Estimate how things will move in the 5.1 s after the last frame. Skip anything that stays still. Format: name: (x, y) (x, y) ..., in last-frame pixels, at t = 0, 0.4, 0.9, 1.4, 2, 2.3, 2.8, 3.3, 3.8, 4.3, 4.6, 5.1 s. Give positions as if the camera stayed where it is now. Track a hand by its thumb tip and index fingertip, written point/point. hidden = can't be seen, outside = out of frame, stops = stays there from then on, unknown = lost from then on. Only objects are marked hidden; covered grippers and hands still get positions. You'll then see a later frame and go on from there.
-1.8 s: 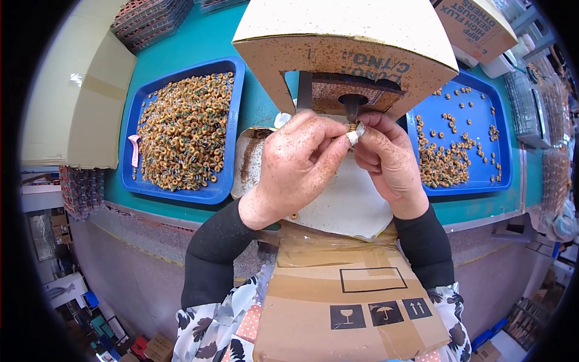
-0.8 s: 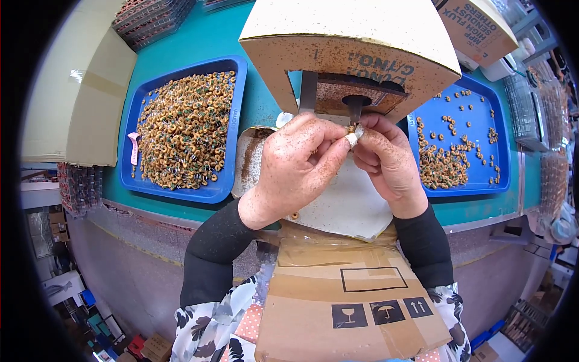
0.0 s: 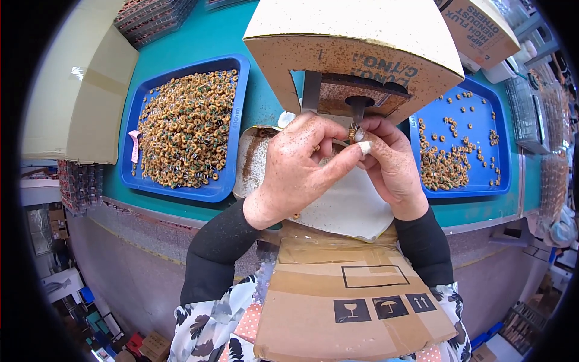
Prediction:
small copper-wound ring coil: hidden (350, 152) (349, 154) (341, 147) (356, 135) (358, 128) (358, 130) (360, 128) (360, 127) (354, 132) (355, 129) (355, 126)
left hand: (349, 145)/(340, 139) (313, 136)/(330, 132) (335, 159)/(334, 146) (340, 160)/(328, 145) (347, 151)/(346, 140) (349, 145)/(348, 135) (348, 145)/(348, 137) (351, 143)/(351, 134) (352, 142)/(351, 134) (347, 148)/(346, 139) (348, 145)/(346, 137) (348, 141)/(343, 137)
right hand: (365, 132)/(358, 126) (370, 125)/(346, 116) (362, 128)/(337, 126) (352, 141)/(343, 132) (365, 136)/(360, 128) (368, 132)/(360, 126) (369, 133)/(361, 127) (367, 133)/(363, 120) (368, 132)/(363, 121) (364, 134)/(358, 127) stops

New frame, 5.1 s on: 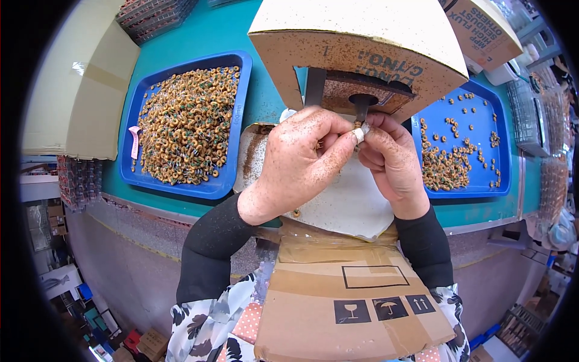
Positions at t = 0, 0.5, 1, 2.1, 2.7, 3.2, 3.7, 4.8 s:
small copper-wound ring coil: hidden hidden (363, 154) hidden (357, 137) (359, 130) (361, 124) (358, 124)
handful of copper-wound ring coils: hidden hidden (309, 154) hidden (322, 155) (327, 149) (325, 141) (321, 141)
left hand: (350, 139)/(345, 135) (352, 140)/(346, 136) (333, 130)/(335, 130) (337, 143)/(334, 141) (347, 151)/(347, 140) (353, 144)/(353, 135) (353, 139)/(348, 133) (349, 140)/(345, 133)
right hand: (369, 129)/(361, 122) (369, 129)/(362, 123) (368, 129)/(350, 118) (355, 142)/(350, 129) (366, 135)/(360, 129) (371, 131)/(363, 123) stops

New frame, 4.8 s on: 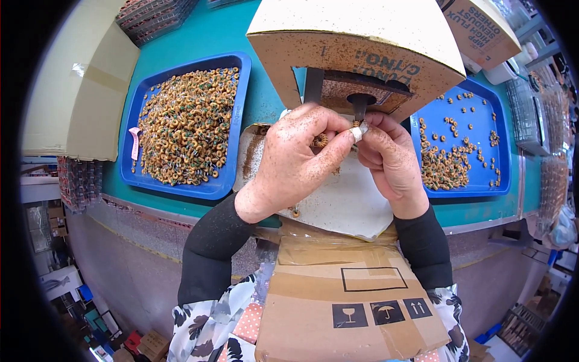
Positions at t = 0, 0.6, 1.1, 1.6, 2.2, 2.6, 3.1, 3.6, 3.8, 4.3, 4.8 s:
small copper-wound ring coil: hidden hidden (355, 146) hidden hidden hidden (365, 133) (362, 127) (358, 134) (356, 129) (357, 126)
handful of copper-wound ring coils: (319, 141) (315, 143) (320, 149) (321, 140) hidden hidden hidden (327, 149) (322, 157) (322, 151) (322, 143)
left hand: (348, 139)/(343, 133) (348, 143)/(340, 139) (352, 155)/(346, 143) (344, 138)/(333, 128) (353, 140)/(349, 134) (346, 145)/(343, 138) (356, 147)/(355, 140) (354, 141)/(351, 136) (352, 148)/(347, 142) (350, 143)/(344, 137) (351, 139)/(343, 135)
right hand: (367, 129)/(360, 120) (363, 135)/(357, 126) (372, 120)/(342, 112) (364, 137)/(349, 131) (376, 133)/(373, 117) (367, 133)/(365, 125) (371, 132)/(366, 123) (370, 130)/(365, 121) stops

